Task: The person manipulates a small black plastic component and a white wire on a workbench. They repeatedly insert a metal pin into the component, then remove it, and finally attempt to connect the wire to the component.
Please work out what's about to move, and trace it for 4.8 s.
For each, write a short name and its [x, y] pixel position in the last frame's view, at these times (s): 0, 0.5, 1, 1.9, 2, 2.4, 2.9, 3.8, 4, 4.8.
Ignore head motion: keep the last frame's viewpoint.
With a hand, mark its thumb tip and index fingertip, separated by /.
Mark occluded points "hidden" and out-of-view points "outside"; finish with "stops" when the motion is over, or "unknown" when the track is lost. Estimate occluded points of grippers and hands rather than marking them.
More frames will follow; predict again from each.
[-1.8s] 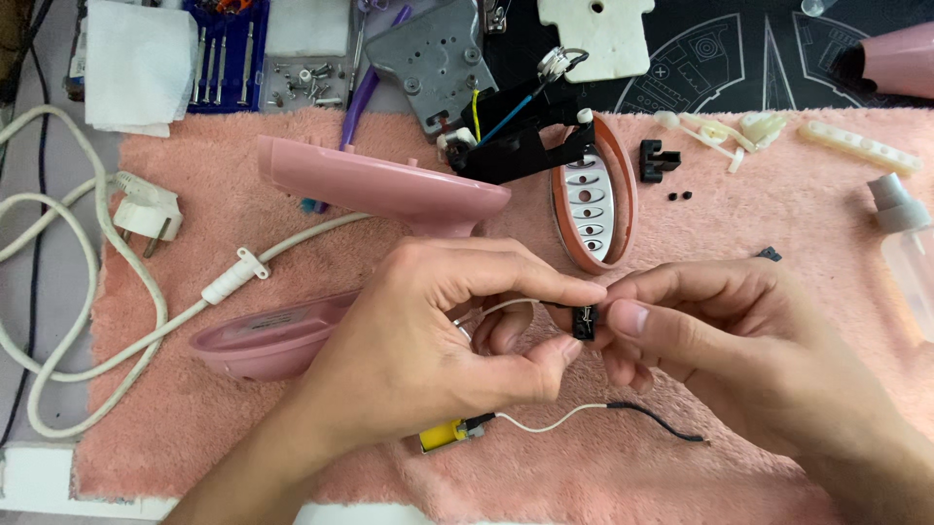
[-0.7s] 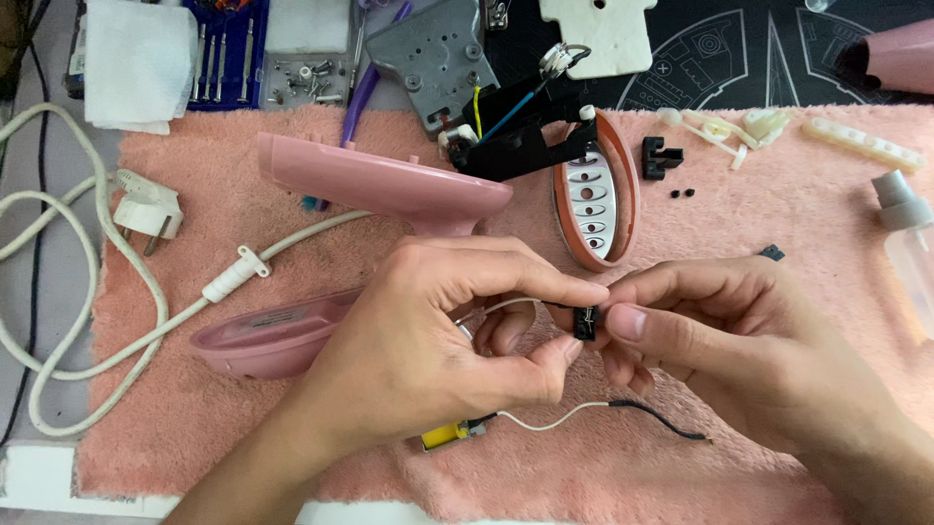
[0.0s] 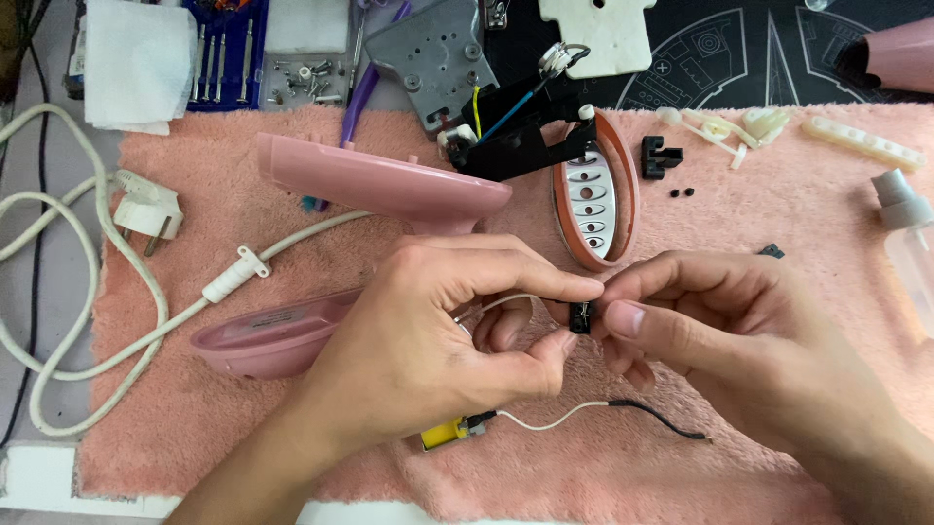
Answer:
small black switch housing: [579, 316] [580, 317] [583, 323] [578, 315] [576, 315] [578, 320] [574, 303] [588, 294] [583, 291] [589, 299]
left hand: [566, 344]/[605, 298] [568, 344]/[607, 298] [571, 351]/[611, 305] [569, 342]/[604, 295] [570, 340]/[605, 293] [569, 341]/[607, 300] [570, 327]/[601, 284] [577, 307]/[590, 284] [571, 301]/[572, 291] [581, 314]/[579, 314]
right hand: [622, 316]/[599, 313] [620, 317]/[599, 315] [617, 317]/[595, 321] [614, 316]/[588, 317] [613, 316]/[588, 310] [602, 320]/[593, 322] [612, 315]/[608, 323] [603, 322]/[588, 310] [598, 320]/[584, 304] [606, 321]/[588, 330]

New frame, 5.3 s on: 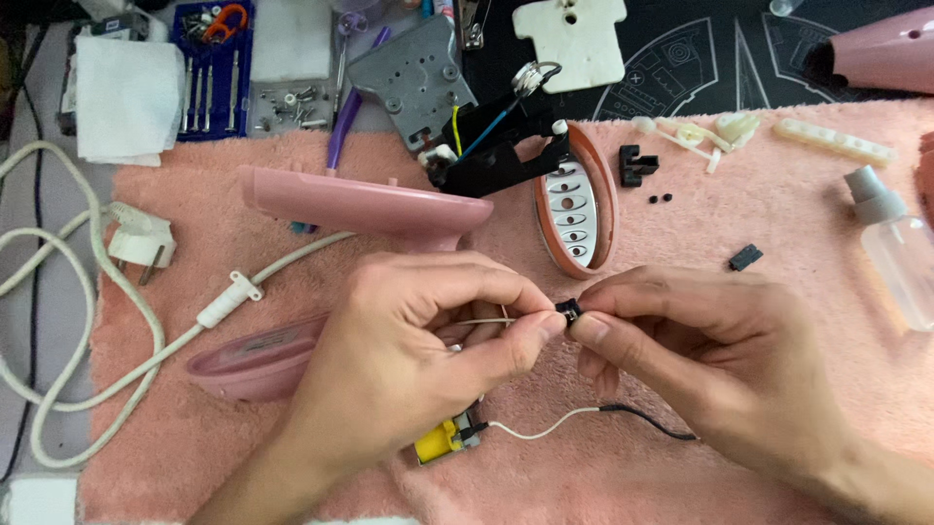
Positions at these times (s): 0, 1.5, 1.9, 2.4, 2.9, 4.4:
small black switch housing: [568, 311] [576, 295] [585, 291] [575, 295] [573, 297] [554, 312]
small metal contact pin: [571, 312] hidden [587, 289] [578, 288] [578, 290] [557, 280]
left hand: [557, 323]/[556, 332] [551, 321]/[569, 284] [546, 318]/[581, 284] [557, 310]/[567, 284] [553, 308]/[562, 282] [542, 283]/[546, 271]
right hand: [585, 332]/[569, 338] [591, 310]/[573, 316] [599, 314]/[576, 313] [593, 315]/[571, 318] [593, 316]/[571, 318] [568, 327]/[549, 325]

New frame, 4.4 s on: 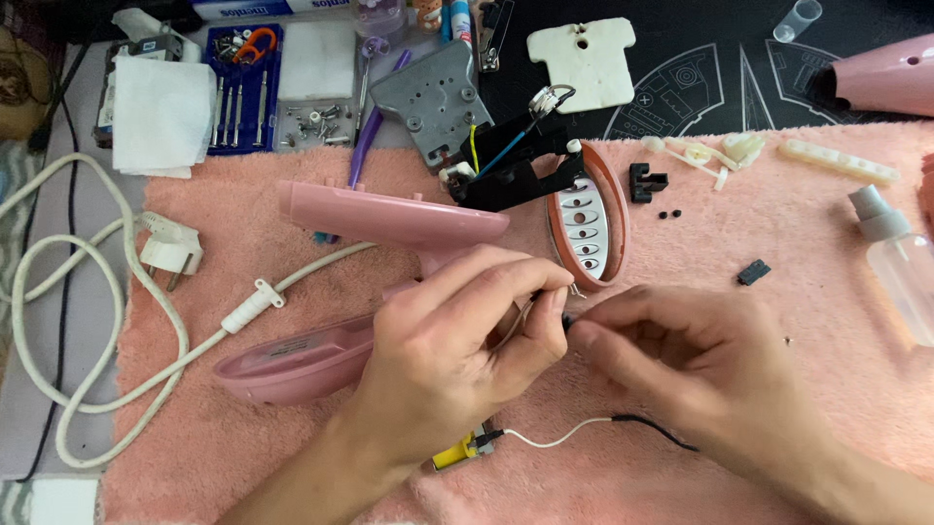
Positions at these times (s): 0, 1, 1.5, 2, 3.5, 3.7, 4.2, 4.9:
white wire with black-sleeved terminal: [517, 321] [527, 338] [527, 348] hidden [532, 345] [533, 345] [535, 349] [538, 354]
small metal contact pin: [575, 290] [587, 315] [594, 323] [597, 329] [597, 342] [597, 348] [605, 342] [596, 362]
left hand: [561, 293]/[565, 281] [574, 313]/[581, 300] [582, 320]/[589, 307] [579, 324]/[592, 312] [595, 349]/[587, 331] [598, 352]/[589, 334] [590, 354]/[595, 327] [598, 384]/[592, 350]
right hand: [582, 337]/[563, 336] [602, 323]/[620, 324] [613, 330]/[618, 326] [613, 333]/[617, 330] [623, 346]/[619, 338] [622, 352]/[621, 340] [632, 343]/[620, 334] [623, 368]/[617, 351]

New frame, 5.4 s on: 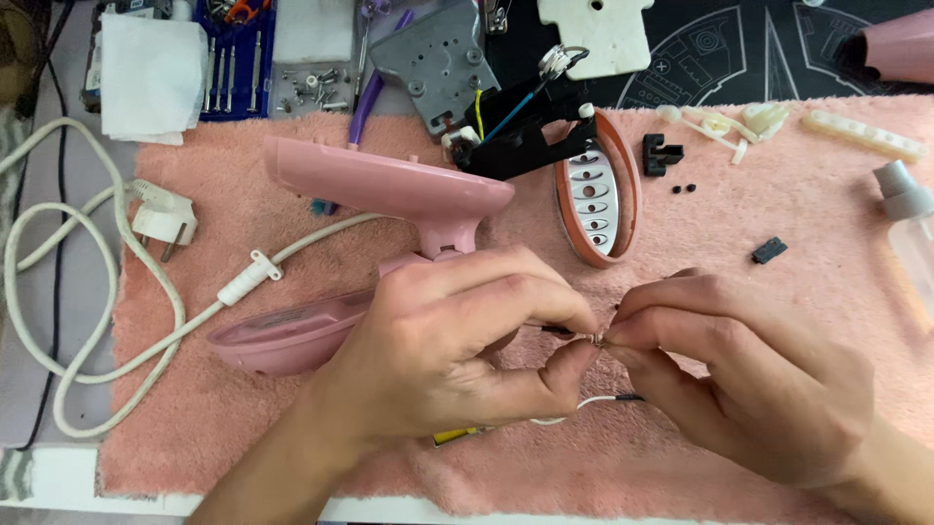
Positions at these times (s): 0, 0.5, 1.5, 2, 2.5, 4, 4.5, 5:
small metal contact pin: [597, 340] [596, 339] [598, 347] [605, 381] [606, 402] [621, 359] [624, 352] [626, 347]
left hand: [600, 341]/[592, 326] [598, 343]/[590, 328] [592, 355]/[593, 339] [601, 382]/[597, 366] [599, 405]/[607, 387] [603, 378]/[608, 350] [603, 365]/[609, 330] [605, 364]/[612, 330]
right hand: [629, 342]/[621, 329] [629, 345]/[622, 329] [624, 370]/[621, 335] [651, 399]/[616, 364] [629, 395]/[614, 370] [642, 372]/[634, 344] [647, 368]/[643, 332] [652, 358]/[657, 331]

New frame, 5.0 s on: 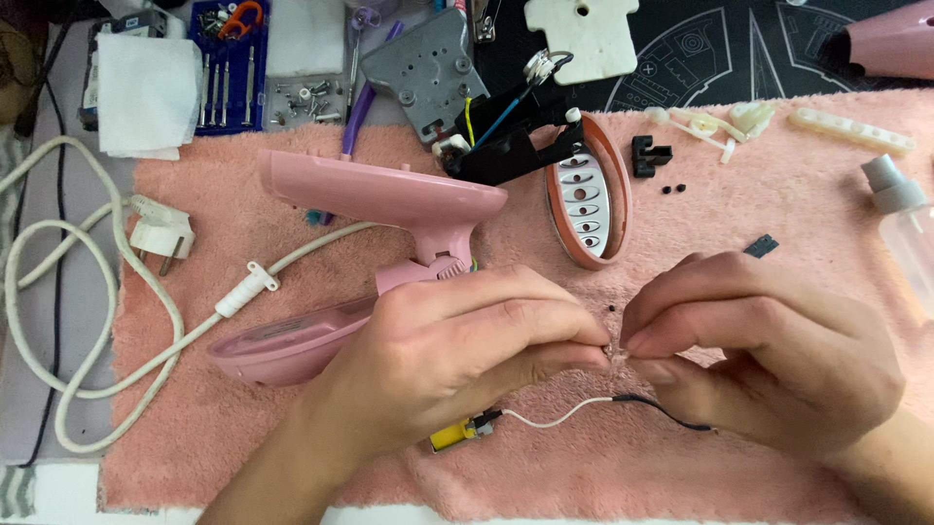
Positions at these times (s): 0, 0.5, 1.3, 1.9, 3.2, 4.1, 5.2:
white wire with black-sleeved terminal: hidden hidden [521, 301] [525, 312] [530, 341] [519, 336] hidden
small metal contact pin: [613, 350] [605, 337] [585, 298] [590, 302] [601, 326] [592, 314] [605, 317]
left hand: [591, 368]/[597, 334] [598, 349]/[600, 325] [593, 315]/[570, 296] [594, 322]/[579, 298] [589, 345]/[592, 328] [577, 309]/[580, 304] [593, 315]/[596, 305]
right hand: [639, 360]/[644, 333] [679, 284]/[700, 285] [650, 300]/[660, 292] [620, 329]/[632, 288] [614, 359]/[619, 319] [597, 330]/[606, 301] [612, 338]/[615, 330]

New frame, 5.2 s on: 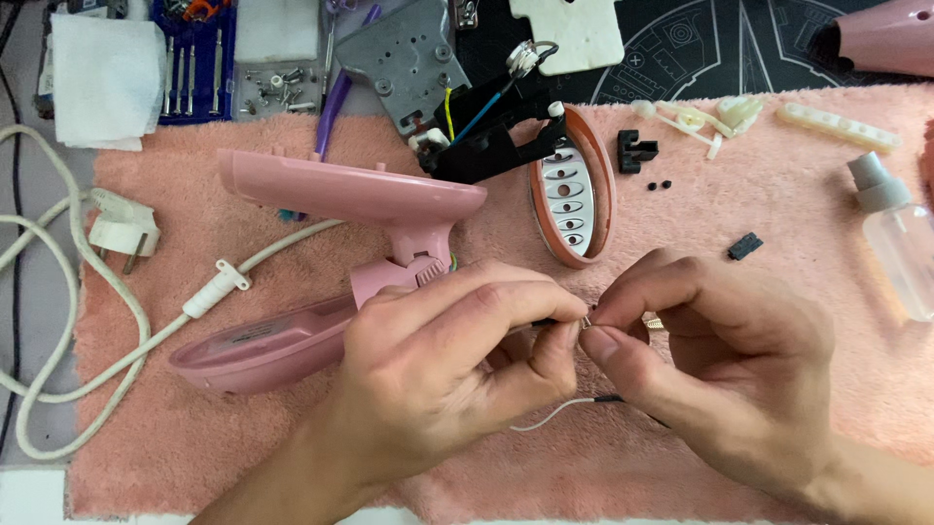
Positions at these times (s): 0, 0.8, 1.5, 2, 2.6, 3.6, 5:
small black switch housing: [549, 322] [549, 322] [549, 322] [580, 318] [585, 342] [565, 291] [568, 287]
small metal contact pin: [587, 321] [579, 314] [554, 276] [529, 308] [558, 347] [542, 293] [567, 283]
left hand: [574, 320]/[577, 310] [560, 304]/[578, 295] [545, 275]/[550, 262] [517, 299]/[523, 299] [558, 334]/[557, 336] [532, 287]/[533, 282] [533, 315]/[552, 268]
right hand: [594, 342]/[597, 333] [585, 330]/[602, 331] [614, 339]/[601, 303] [611, 341]/[609, 336] [620, 348]/[619, 346] [602, 305]/[590, 301] [599, 302]/[585, 301]

